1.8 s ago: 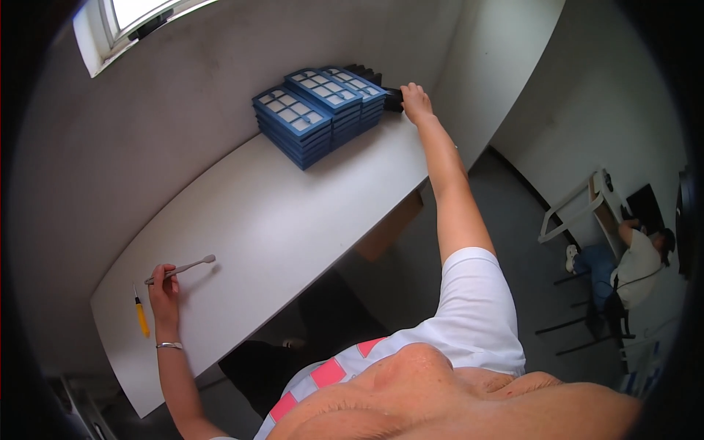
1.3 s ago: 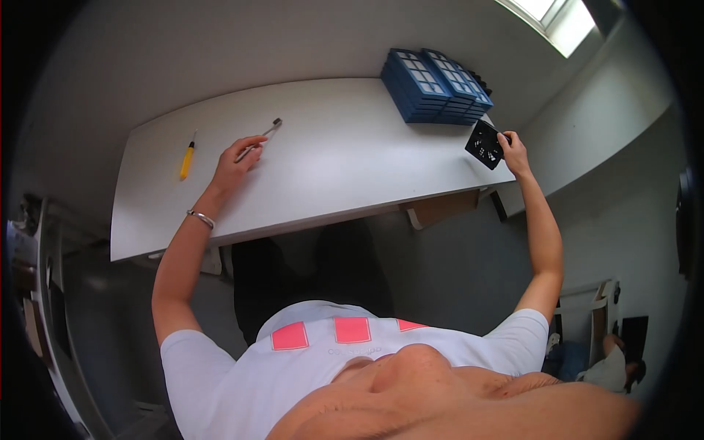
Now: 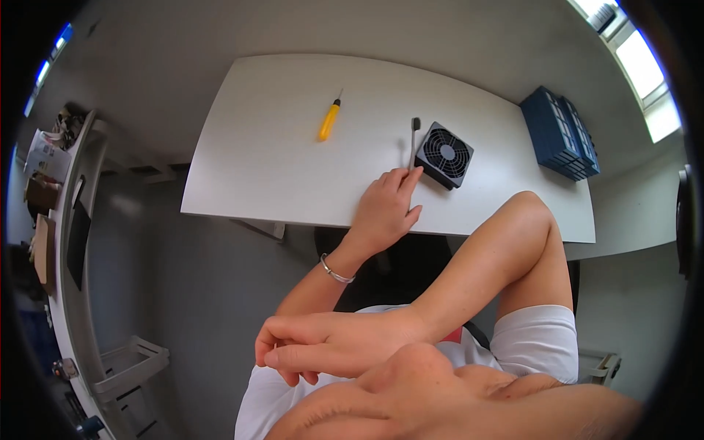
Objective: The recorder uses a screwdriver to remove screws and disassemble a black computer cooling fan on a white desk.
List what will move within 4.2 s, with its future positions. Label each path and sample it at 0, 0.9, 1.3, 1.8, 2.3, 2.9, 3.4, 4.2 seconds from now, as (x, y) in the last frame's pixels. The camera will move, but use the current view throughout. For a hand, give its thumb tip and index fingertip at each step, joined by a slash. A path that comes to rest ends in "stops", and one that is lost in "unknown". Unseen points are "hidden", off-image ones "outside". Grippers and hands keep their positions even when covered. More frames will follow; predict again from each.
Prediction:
black computer cooling fan: (444, 155) (421, 151) (427, 160) (434, 161) (456, 148) (463, 162) (463, 157) (467, 157)
black plastic fan grille cover: (447, 152) (422, 148) (428, 157) (435, 158) (445, 143) (455, 160) stops
gray toothbrush: (412, 157) (398, 161) (365, 153) (378, 153) stops
left hand: (413, 208)/(414, 169) (375, 183)/(382, 164) (348, 178)/(352, 155) (423, 185)/(444, 134) (463, 174)/(460, 110) (464, 198)/(472, 125) (465, 190)/(466, 131) (469, 189)/(470, 129)
right hand: (267, 362)/(270, 368) (433, 176)/(441, 130) (447, 196)/(436, 131) (443, 194)/(444, 127) (467, 165)/(454, 117) (466, 186)/(460, 140) (468, 180)/(461, 134) (472, 179)/(461, 133)

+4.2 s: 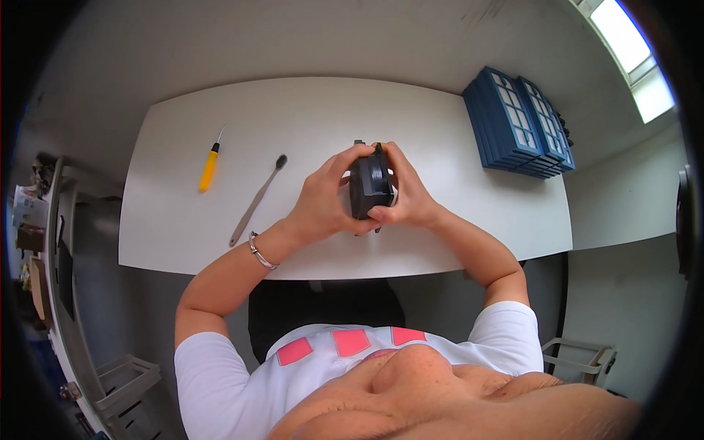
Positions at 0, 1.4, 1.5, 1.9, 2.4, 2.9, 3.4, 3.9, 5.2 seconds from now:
black plastic fan grille cover: (356, 184) (356, 190) (356, 193) (357, 198) (358, 193) (357, 185) (358, 189) stops
left hand: (373, 223)/(369, 149) (372, 231)/(367, 136) (371, 235)/(369, 138) (364, 239)/(380, 147) (364, 231)/(380, 142) (372, 204)/(363, 142) (375, 222)/(372, 141) (375, 225)/(376, 136) (378, 222)/(376, 145)
right hand: (366, 216)/(367, 151) (361, 215)/(368, 162) (361, 214)/(370, 163) (363, 225)/(380, 176) (366, 217)/(375, 162) (365, 228)/(369, 144) (370, 230)/(366, 140) (370, 228)/(368, 138) (372, 228)/(369, 144)

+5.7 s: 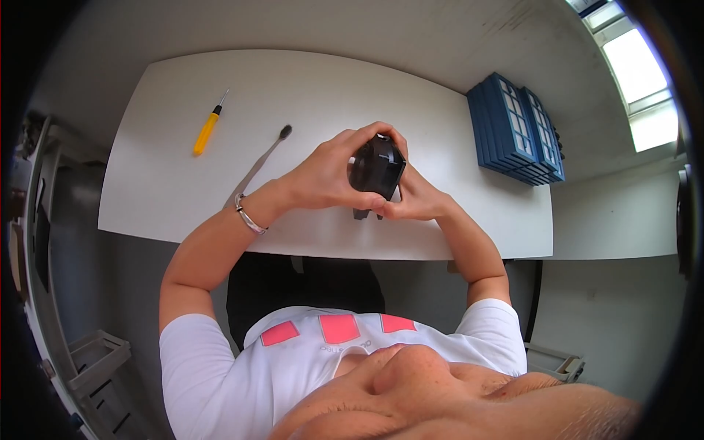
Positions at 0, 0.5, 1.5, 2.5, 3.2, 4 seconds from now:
black computer cooling fan: (377, 169) (380, 158) (381, 183) (389, 143) (391, 144) (380, 152)
black plastic fan grille cover: (359, 169) (359, 155) (353, 185) (268, 84) (269, 102) (269, 102)
left hand: (381, 204)/(392, 131) (380, 199)/(378, 112) (359, 217)/(389, 141) (240, 59)/(263, 46) (235, 65)/(235, 49) (238, 63)/(229, 45)
right hand: (376, 212)/(373, 125) (378, 188)/(377, 117) (380, 204)/(366, 144) (427, 116)/(367, 115) (424, 114)/(370, 114) (397, 131)/(368, 117)

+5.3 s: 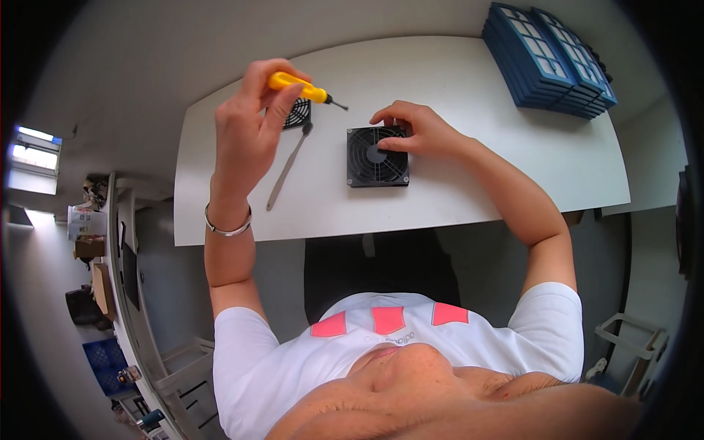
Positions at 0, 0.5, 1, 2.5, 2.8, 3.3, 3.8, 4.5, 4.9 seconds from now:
yellow screwdriver handle: (297, 87) (339, 93) (335, 96) (375, 118) (369, 118) (353, 78) (367, 93) (359, 87) (326, 86)
metal screwdriver shaft with black collar: (333, 102) (336, 106) (335, 107) (396, 110) (393, 113) (415, 62) (414, 72) (400, 72) (335, 102)
left hand: (293, 83)/(287, 68) (345, 86)/(343, 72) (337, 92)/(342, 79) (380, 121)/(375, 112) (378, 124)/(373, 120) (346, 82)/(348, 77) (368, 95)/(368, 87) (361, 94)/(357, 82) (337, 88)/(328, 81)
right hand: (381, 144)/(374, 125) (385, 156)/(381, 133) (387, 158)/(381, 133) (389, 125)/(397, 124) (391, 127)/(395, 127) (415, 71)/(407, 82) (428, 65)/(403, 73) (397, 106)/(379, 90) (381, 194)/(370, 126)

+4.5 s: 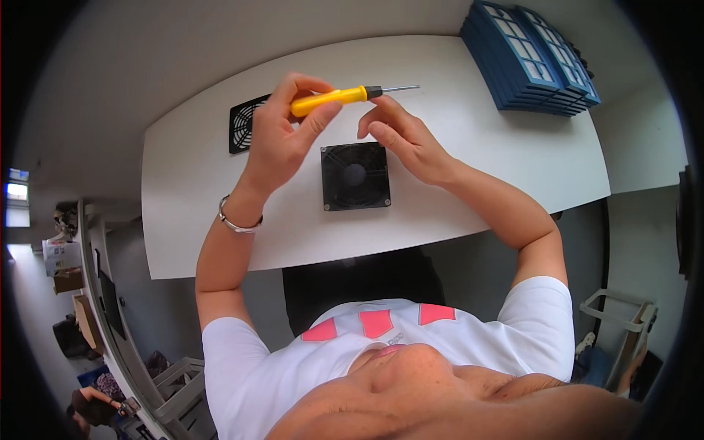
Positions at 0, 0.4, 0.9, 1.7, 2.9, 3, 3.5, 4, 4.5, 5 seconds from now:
yellow screwdriver handle: (329, 100) (292, 103) (307, 109) (306, 119) (333, 92) (335, 90) (324, 102) stops
metal screwdriver shaft with black collar: (383, 90) (315, 132) (314, 139) (311, 143) hidden hidden (309, 153) (312, 146) (316, 139) hidden
left hand: (334, 110)/(327, 96) (308, 108)/(295, 98) (319, 112)/(309, 101) (309, 114)/(326, 88) (320, 120)/(309, 107) (326, 108)/(309, 101) (330, 117)/(332, 99) (341, 103)/(332, 85) (333, 95)/(316, 89) (330, 122)/(338, 99)
right hand: (374, 121)/(351, 102) (359, 212)/(342, 139) (363, 214)/(345, 141) (366, 213)/(347, 140) (373, 209)/(349, 139) stops

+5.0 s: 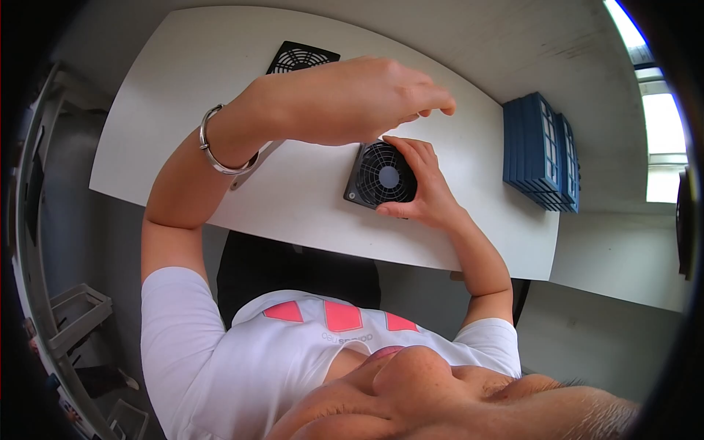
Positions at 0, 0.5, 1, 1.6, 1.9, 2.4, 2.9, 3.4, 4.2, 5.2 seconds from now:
black computer cooling fan: (384, 176) (383, 177) (384, 176) (384, 175) (384, 176) (385, 176) (385, 175) (384, 175) (385, 178) (377, 188)
yellow screwdriver handle: (422, 100) (428, 101) (418, 99) (408, 97) (405, 106) (434, 110) (428, 111) (328, 84) (331, 97) (329, 99)
metal screwdriver shaft with black collar: hidden hidden hidden (380, 124) (379, 128) (368, 127) (356, 126) (345, 125) (347, 135) (355, 132)
left hand: (418, 124)/(436, 111) (431, 122)/(435, 92) (431, 111)/(441, 89) (414, 105)/(412, 81) (418, 118)/(426, 92) (439, 126)/(444, 98) (445, 128)/(403, 102) (355, 66)/(321, 79) (356, 84)/(322, 93) (350, 103)/(331, 88)
right hand: (375, 214)/(387, 140) (374, 214)/(387, 140) (375, 215)/(386, 140) (375, 214)/(387, 139) (376, 214)/(387, 139) (377, 213)/(389, 141) (375, 212)/(388, 138) (394, 166)/(407, 124) (379, 141)/(379, 134) (367, 155)/(359, 148)

